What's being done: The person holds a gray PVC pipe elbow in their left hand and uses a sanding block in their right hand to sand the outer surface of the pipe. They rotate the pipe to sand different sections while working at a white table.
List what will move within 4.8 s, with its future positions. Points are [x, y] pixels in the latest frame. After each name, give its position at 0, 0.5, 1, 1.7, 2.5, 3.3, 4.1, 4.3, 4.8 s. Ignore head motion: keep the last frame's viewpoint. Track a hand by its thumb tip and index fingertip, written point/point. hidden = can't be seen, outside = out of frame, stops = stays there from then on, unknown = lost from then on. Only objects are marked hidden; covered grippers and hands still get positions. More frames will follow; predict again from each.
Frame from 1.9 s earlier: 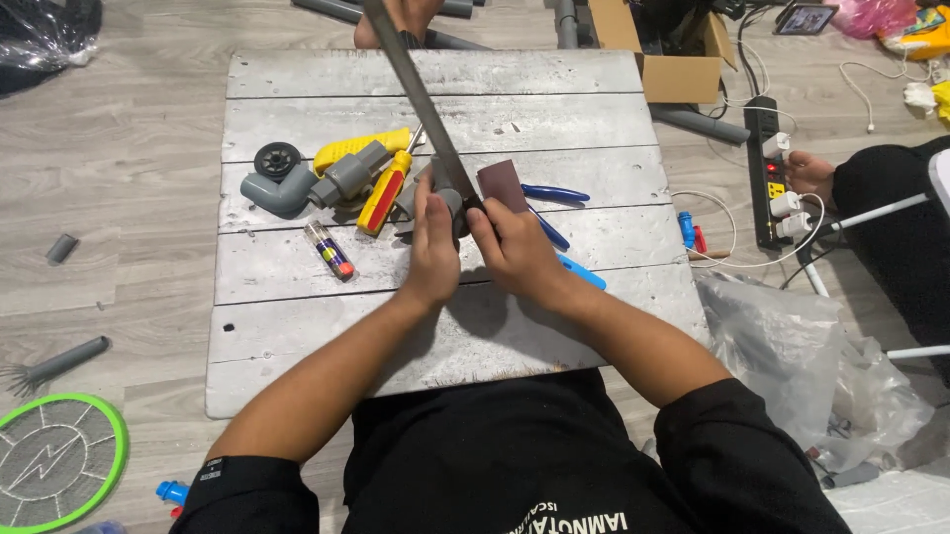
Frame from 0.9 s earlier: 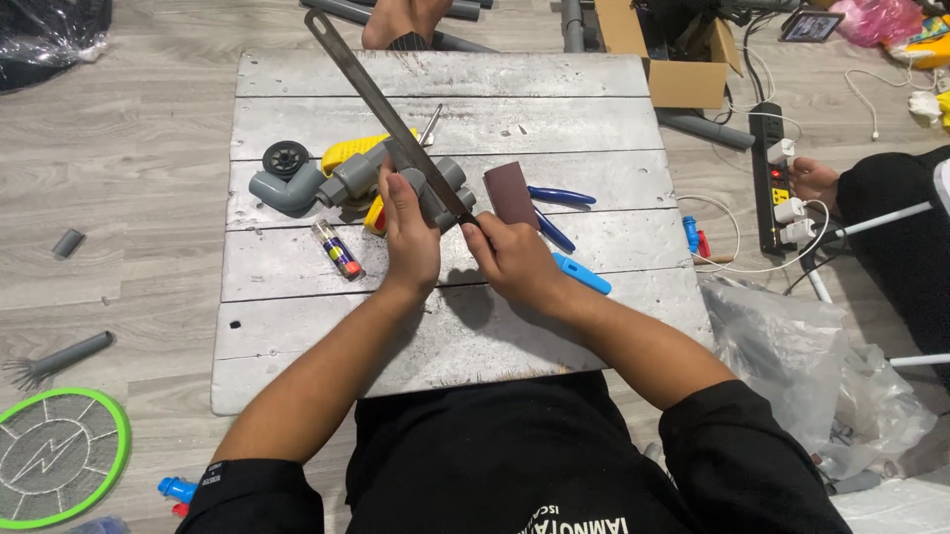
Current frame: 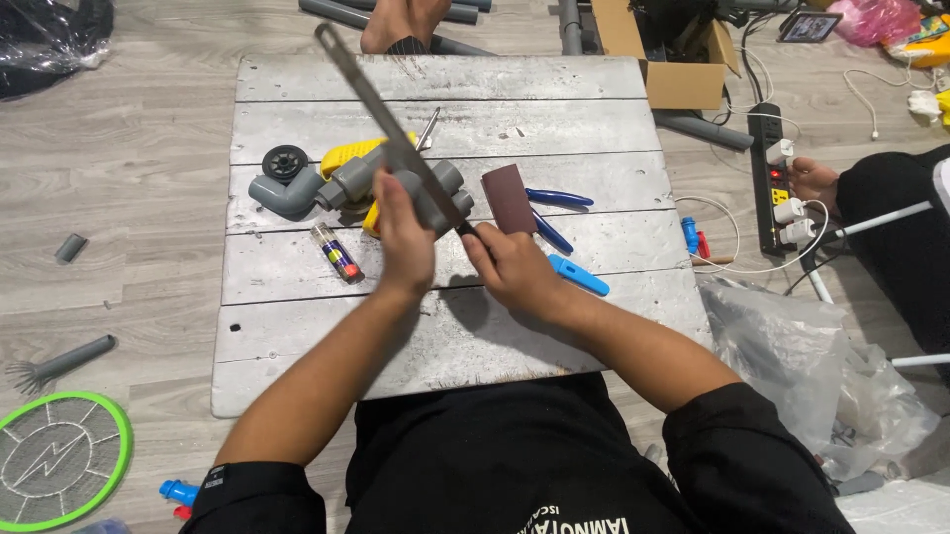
long metal saw blade with black handle: [395, 132] [396, 137] [404, 122] [391, 140] [397, 140] [419, 123] [400, 136] [417, 126] [407, 127]
gray PVC pipe fitting assembly: [427, 191] [428, 193] [441, 198] [420, 190] [429, 193] [447, 210] [428, 194] [446, 202] [440, 196]
left hand: [397, 178]/[409, 147] [390, 182]/[392, 152] [421, 183]/[413, 163] [384, 180]/[388, 147] [405, 181]/[396, 153] [431, 189]/[431, 173] [387, 179]/[409, 155] [425, 198]/[430, 169] [408, 186]/[419, 164]

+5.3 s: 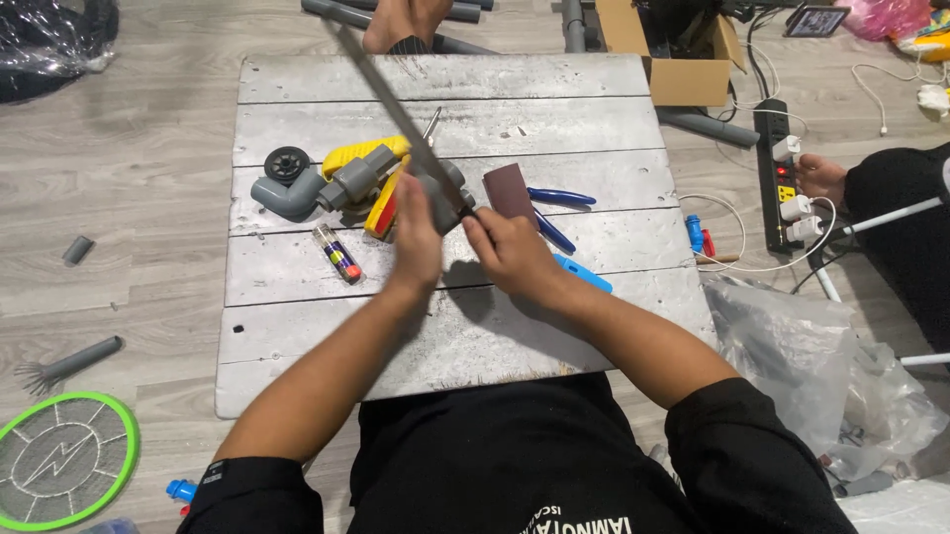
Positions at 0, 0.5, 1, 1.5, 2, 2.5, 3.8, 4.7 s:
long metal saw blade with black handle: [402, 123] [423, 100] [399, 136] [409, 117] [432, 95] [393, 128] [398, 119] [387, 130]
gray PVC pipe fitting assembly: [439, 193] [449, 198] [419, 187] [439, 187] [425, 179] [413, 179] [435, 185] [421, 181]
left hand: [408, 182]/[420, 161] [431, 184]/[436, 169] [386, 170]/[399, 144] [409, 180]/[415, 165] [384, 169]/[414, 144] [367, 161]/[392, 134] [395, 175]/[414, 141] [385, 161]/[393, 143]
right hand: [464, 221]/[477, 250] [470, 212]/[478, 241] [461, 241]/[475, 265] [467, 225]/[477, 252] [495, 204]/[481, 223] [475, 219]/[476, 230] [476, 220]/[474, 244] [468, 229]/[472, 245]

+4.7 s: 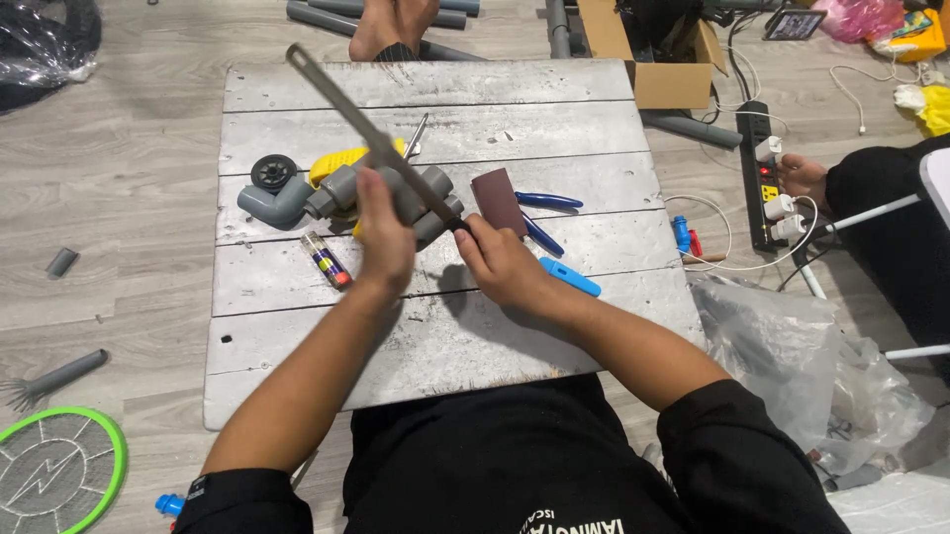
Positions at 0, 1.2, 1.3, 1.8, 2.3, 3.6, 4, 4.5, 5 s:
long metal saw blade with black handle: [376, 141] [396, 131] [374, 152] [386, 133] [383, 143] [385, 124] [379, 140] [381, 141] [402, 134]
gray PVC pipe fitting assembly: [410, 190] [429, 193] [400, 189] [429, 197] [412, 192] [427, 199] [407, 188] [415, 196] [435, 201]
left hand: [373, 171]/[381, 153] [397, 178]/[407, 159] [346, 175]/[367, 141] [404, 186]/[413, 171] [364, 171]/[413, 181] [386, 191]/[408, 160] [360, 180]/[388, 152] [385, 177]/[401, 159] [396, 189]/[410, 163]

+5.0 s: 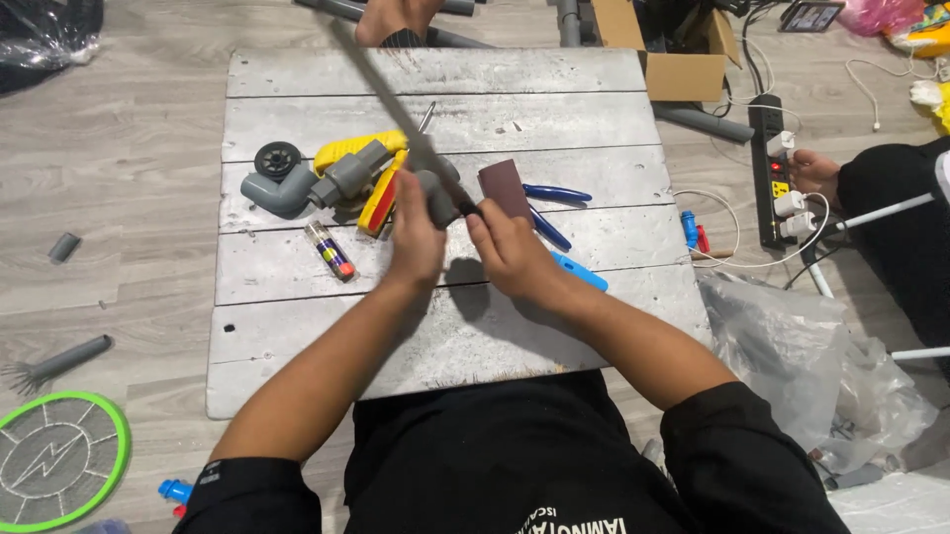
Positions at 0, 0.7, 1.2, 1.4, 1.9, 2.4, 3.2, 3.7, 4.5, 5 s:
long metal saw blade with black handle: [402, 120] [387, 118] [388, 123] [392, 126] [388, 124] [383, 128] [375, 133] [369, 130] [380, 125] [385, 119]
gray PVC pipe fitting assembly: [435, 190] [425, 187] [428, 191] [422, 186] [427, 188] [414, 185] [409, 186] [400, 180] [423, 188] [428, 187]
left hand: [395, 177]/[410, 150] [397, 170]/[411, 143] [386, 174]/[441, 186] [382, 163]/[421, 144] [383, 173]/[436, 168] [361, 177]/[404, 151] [356, 185]/[388, 142] [339, 170]/[371, 135] [369, 193]/[418, 154] [392, 181]/[403, 152]
right hand: [472, 219]/[475, 238] [464, 226]/[468, 242] [467, 225]/[471, 240] [464, 233]/[473, 245] [465, 225]/[471, 241] [463, 232]/[467, 246] [458, 230]/[465, 246] [455, 236]/[461, 249] [463, 227]/[468, 246] [466, 225]/[471, 243]

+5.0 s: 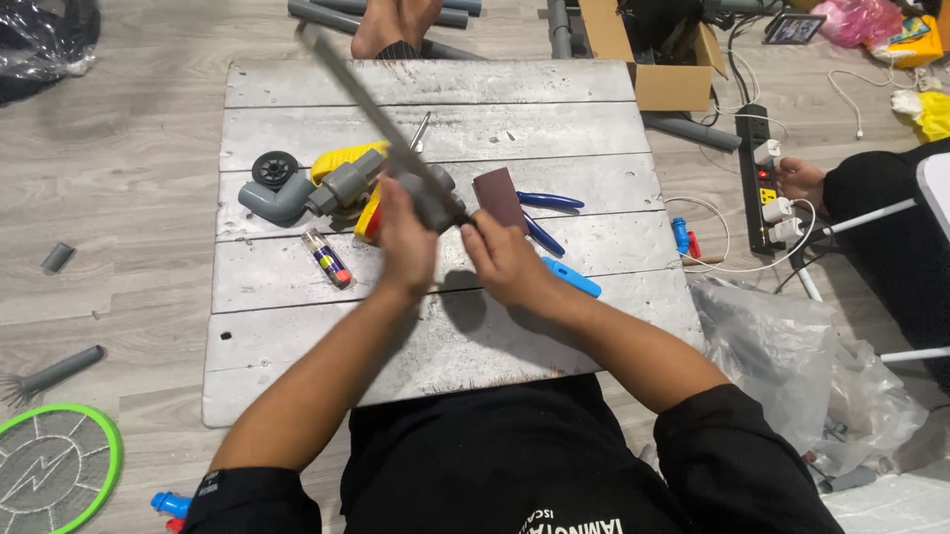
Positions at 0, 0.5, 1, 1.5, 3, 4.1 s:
long metal saw blade with black handle: [384, 126] [390, 133] [396, 121] [383, 138] [409, 122] [381, 140]
gray PVC pipe fitting assembly: [426, 193] [430, 198] [434, 197] [417, 193] [435, 198] [403, 187]
left hand: [392, 187]/[402, 159] [406, 181]/[411, 168] [404, 185]/[426, 166] [369, 179]/[406, 149] [405, 181]/[416, 158] [357, 181]/[382, 143]

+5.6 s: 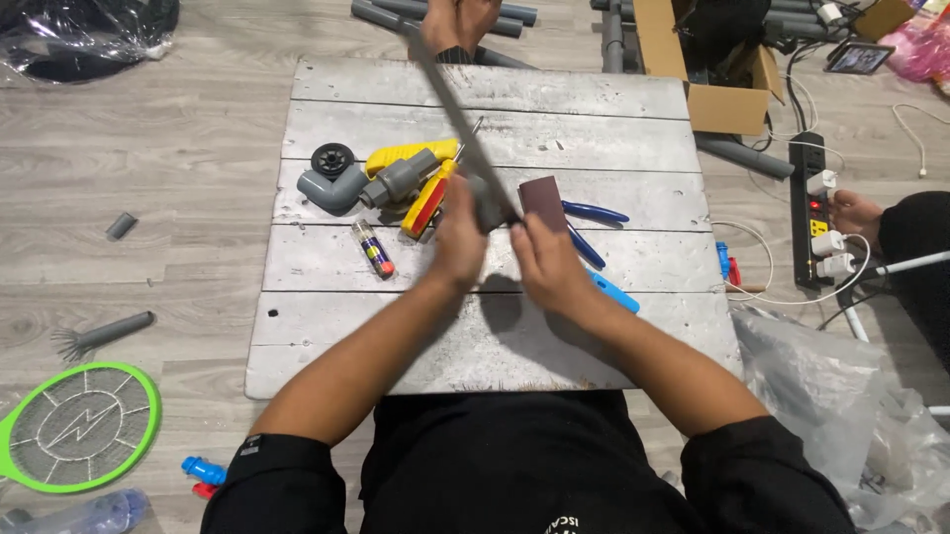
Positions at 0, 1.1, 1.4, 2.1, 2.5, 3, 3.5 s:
long metal saw blade with black handle: [462, 129] [459, 134] [455, 131] [454, 134] [559, 97] [445, 144] [437, 143]
gray PVC pipe fitting assembly: [479, 197] [483, 207] [477, 202] [459, 177] [461, 165] stops
left hand: [455, 181]/[486, 173] [464, 196]/[477, 179] [460, 199]/[474, 174] [426, 156]/[463, 166] [450, 161]/[449, 149] [485, 183]/[437, 139] [479, 185]/[432, 140]
right hand: [513, 231]/[514, 249] [513, 229]/[516, 250] [514, 227]/[514, 251] [526, 220]/[521, 244] [586, 189]/[558, 204] [538, 216]/[518, 227] [542, 211]/[537, 247]

